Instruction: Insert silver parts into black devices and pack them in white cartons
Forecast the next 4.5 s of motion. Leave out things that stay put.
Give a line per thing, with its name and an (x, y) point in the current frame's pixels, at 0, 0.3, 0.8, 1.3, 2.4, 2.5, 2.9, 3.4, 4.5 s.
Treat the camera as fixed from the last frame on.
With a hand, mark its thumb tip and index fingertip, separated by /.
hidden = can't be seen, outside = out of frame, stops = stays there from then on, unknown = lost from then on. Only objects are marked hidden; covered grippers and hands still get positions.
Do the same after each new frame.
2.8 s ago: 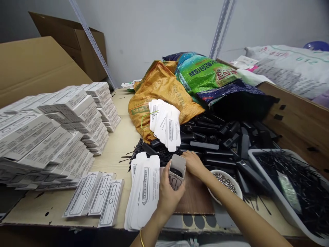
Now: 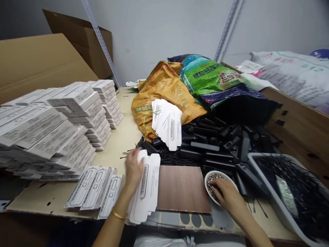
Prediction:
black device: hidden hidden (179, 152) (172, 166) (174, 168) (175, 168) (173, 167) (173, 167) (178, 191)
small silver part: hidden hidden (203, 177) (188, 171) (188, 175) (189, 175) (189, 176) (188, 177) hidden
left hand: (143, 159)/(143, 151) (189, 158)/(194, 153) (180, 158)/(179, 151) (165, 161)/(167, 157) (174, 165)/(174, 163) (174, 165)/(174, 162) (173, 164)/(174, 162) (176, 168)/(174, 164) (171, 188)/(170, 179)
right hand: (213, 186)/(211, 186) (214, 184)/(212, 186) (206, 175)/(205, 176) (191, 173)/(189, 175) (192, 178)/(190, 179) (193, 178)/(190, 179) (193, 177)/(191, 179) (192, 178)/(191, 180) (168, 166)/(166, 167)

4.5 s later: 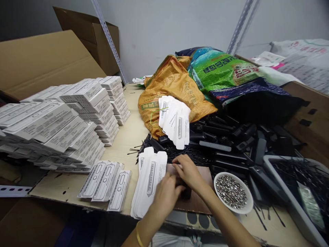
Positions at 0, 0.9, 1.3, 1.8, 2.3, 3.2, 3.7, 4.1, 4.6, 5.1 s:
white printed carton: (151, 180) (165, 195) (172, 200) (173, 204) (162, 172) (180, 169) (189, 173) (192, 173) (185, 176) (169, 178)
black device: (186, 190) (186, 190) (187, 187) (188, 183) (189, 179) (180, 167) hidden hidden hidden hidden
left hand: (178, 186)/(177, 177) (170, 171)/(165, 159) (177, 172)/(167, 160) (177, 174)/(164, 158) (171, 176)/(159, 160) (185, 178)/(172, 156) (193, 181)/(186, 155) (193, 183)/(190, 168) (193, 178)/(182, 160) (175, 174)/(165, 160)
right hand: (176, 164)/(174, 165) (174, 162)/(174, 159) (180, 163)/(179, 161) (183, 169)/(179, 169) (187, 189)/(176, 187) (192, 158)/(192, 161) (208, 161)/(195, 158) (191, 162)/(191, 163) (190, 173)/(184, 168) (190, 177)/(185, 166)

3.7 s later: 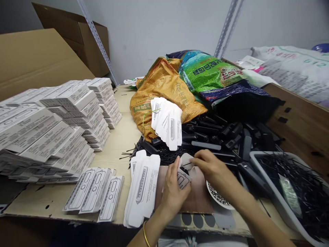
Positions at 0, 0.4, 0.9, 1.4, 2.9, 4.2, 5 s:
white printed carton: (182, 176) (185, 175) (178, 179) (162, 182) (109, 191) stops
black device: hidden hidden hidden hidden (187, 163) (178, 172) (180, 183)
small silver part: hidden hidden hidden hidden (219, 181) (193, 182) hidden
left hand: (186, 183)/(179, 157) (186, 185)/(183, 170) (186, 180)/(175, 162) (168, 177)/(158, 164) (188, 162)/(185, 155) (168, 165)/(169, 162) (154, 185)/(146, 169)
right hand: (199, 162)/(188, 160) (184, 164)/(184, 165) (183, 175)/(177, 170) (183, 180)/(178, 169) (222, 180)/(220, 181) (197, 184)/(197, 178) (161, 173)/(159, 167)

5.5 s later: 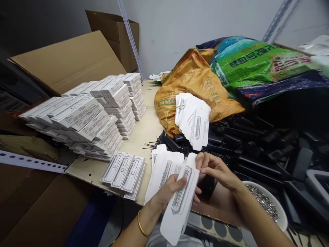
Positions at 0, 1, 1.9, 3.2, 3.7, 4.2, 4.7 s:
white printed carton: (181, 196) (199, 200) (201, 176) (220, 173) (216, 170) (217, 175) (188, 177)
black device: (207, 185) hidden (218, 185) (217, 171) (213, 169) hidden hidden
left hand: (187, 176)/(197, 183) (203, 178)/(189, 157) (207, 182)/(196, 163) (217, 180)/(209, 152) (214, 179)/(206, 157) (219, 180)/(205, 159) (193, 173)/(185, 158)
right hand: (197, 166)/(203, 169) (207, 167)/(200, 170) (221, 186)/(208, 172) (245, 173)/(225, 175) (223, 169)/(223, 158) (216, 173)/(211, 169) (226, 184)/(223, 167)

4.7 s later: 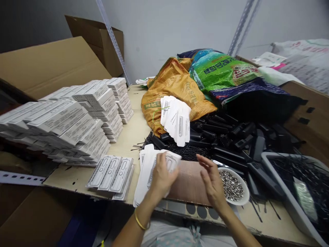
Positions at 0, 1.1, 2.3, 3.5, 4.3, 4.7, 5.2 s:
white printed carton: (169, 167) (92, 170) stops
black device: hidden hidden hidden (199, 158) (185, 157) stops
small silver part: hidden hidden hidden (204, 162) (197, 169) (201, 168) (201, 168)
left hand: (176, 167)/(169, 154) (158, 149)/(158, 144) (185, 134)/(190, 127) (200, 162)/(195, 156) (191, 159)/(187, 153) (192, 159)/(186, 150) (192, 159)/(183, 149)
right hand: (201, 171)/(199, 157) (223, 184)/(223, 186) (225, 179)/(225, 181) (205, 163)/(204, 163) (201, 171)/(198, 173) (206, 169)/(204, 171) (207, 170)/(203, 173)

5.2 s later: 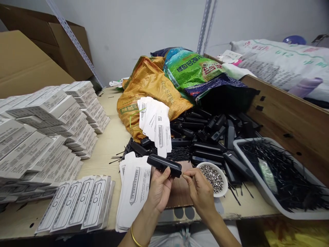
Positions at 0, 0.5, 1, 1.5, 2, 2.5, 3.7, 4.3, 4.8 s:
white printed carton: (135, 187) (135, 187) (135, 187) (139, 183) (152, 199) (157, 203) (151, 174) (159, 170) (167, 167)
black device: (164, 165) (164, 166) (179, 167) (165, 181) (165, 181) hidden (168, 174) (161, 167) (169, 166)
left hand: (171, 167)/(163, 156) (171, 169)/(165, 157) (182, 176)/(180, 167) (140, 188)/(133, 169) (157, 179)/(163, 170) (167, 179)/(153, 164) (158, 179)/(148, 160) (166, 176)/(154, 159) (174, 172)/(162, 153)
right hand: (187, 175)/(184, 179) (183, 176)/(183, 179) (184, 166)/(184, 167) (151, 170)/(150, 168) (164, 162)/(166, 162) (168, 167)/(166, 164) (171, 178)/(163, 175) (180, 156)/(179, 157) (186, 142)/(186, 139)

